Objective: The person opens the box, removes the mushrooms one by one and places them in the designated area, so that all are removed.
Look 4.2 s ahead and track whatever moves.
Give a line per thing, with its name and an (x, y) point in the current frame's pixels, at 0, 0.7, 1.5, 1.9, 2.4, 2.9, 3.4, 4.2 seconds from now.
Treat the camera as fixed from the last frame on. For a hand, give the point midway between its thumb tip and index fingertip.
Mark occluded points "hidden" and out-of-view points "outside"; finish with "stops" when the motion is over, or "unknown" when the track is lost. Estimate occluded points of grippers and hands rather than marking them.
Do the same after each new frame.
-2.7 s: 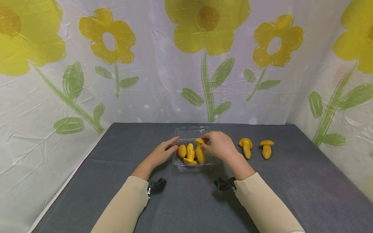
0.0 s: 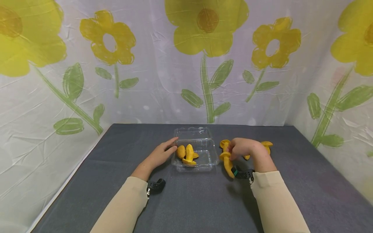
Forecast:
right hand: (225, 158) (225, 164) (223, 154) (219, 147) (206, 149) (194, 154) (185, 156) (190, 154)

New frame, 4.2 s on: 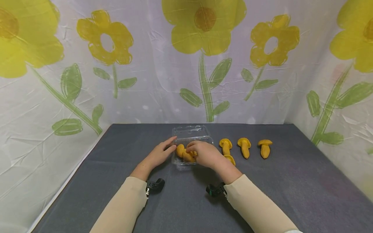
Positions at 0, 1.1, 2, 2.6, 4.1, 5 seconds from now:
yellow mushroom: (189, 156) (188, 150) (197, 139) (209, 135) (247, 167) (247, 169)
right hand: (189, 154) (184, 145) (190, 138) (205, 127) (241, 155) (244, 157)

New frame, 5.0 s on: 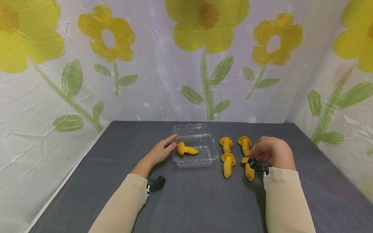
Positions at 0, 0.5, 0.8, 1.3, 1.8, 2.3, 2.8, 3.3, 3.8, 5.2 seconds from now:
yellow mushroom: (186, 150) (186, 150) (186, 150) (186, 150) (186, 150) (186, 150) (184, 150) (185, 151) (185, 152) (187, 158)
right hand: (245, 156) (246, 149) (240, 143) (218, 141) (197, 148) (184, 150) (181, 152) (182, 152) (181, 152) (183, 160)

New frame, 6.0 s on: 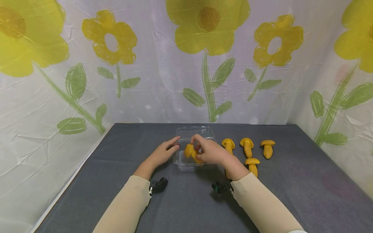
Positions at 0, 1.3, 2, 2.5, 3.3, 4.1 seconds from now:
yellow mushroom: (193, 153) (205, 149) (216, 147) (227, 150) (250, 153) hidden
right hand: (190, 151) (202, 146) (212, 143) (221, 145) (244, 147) unknown

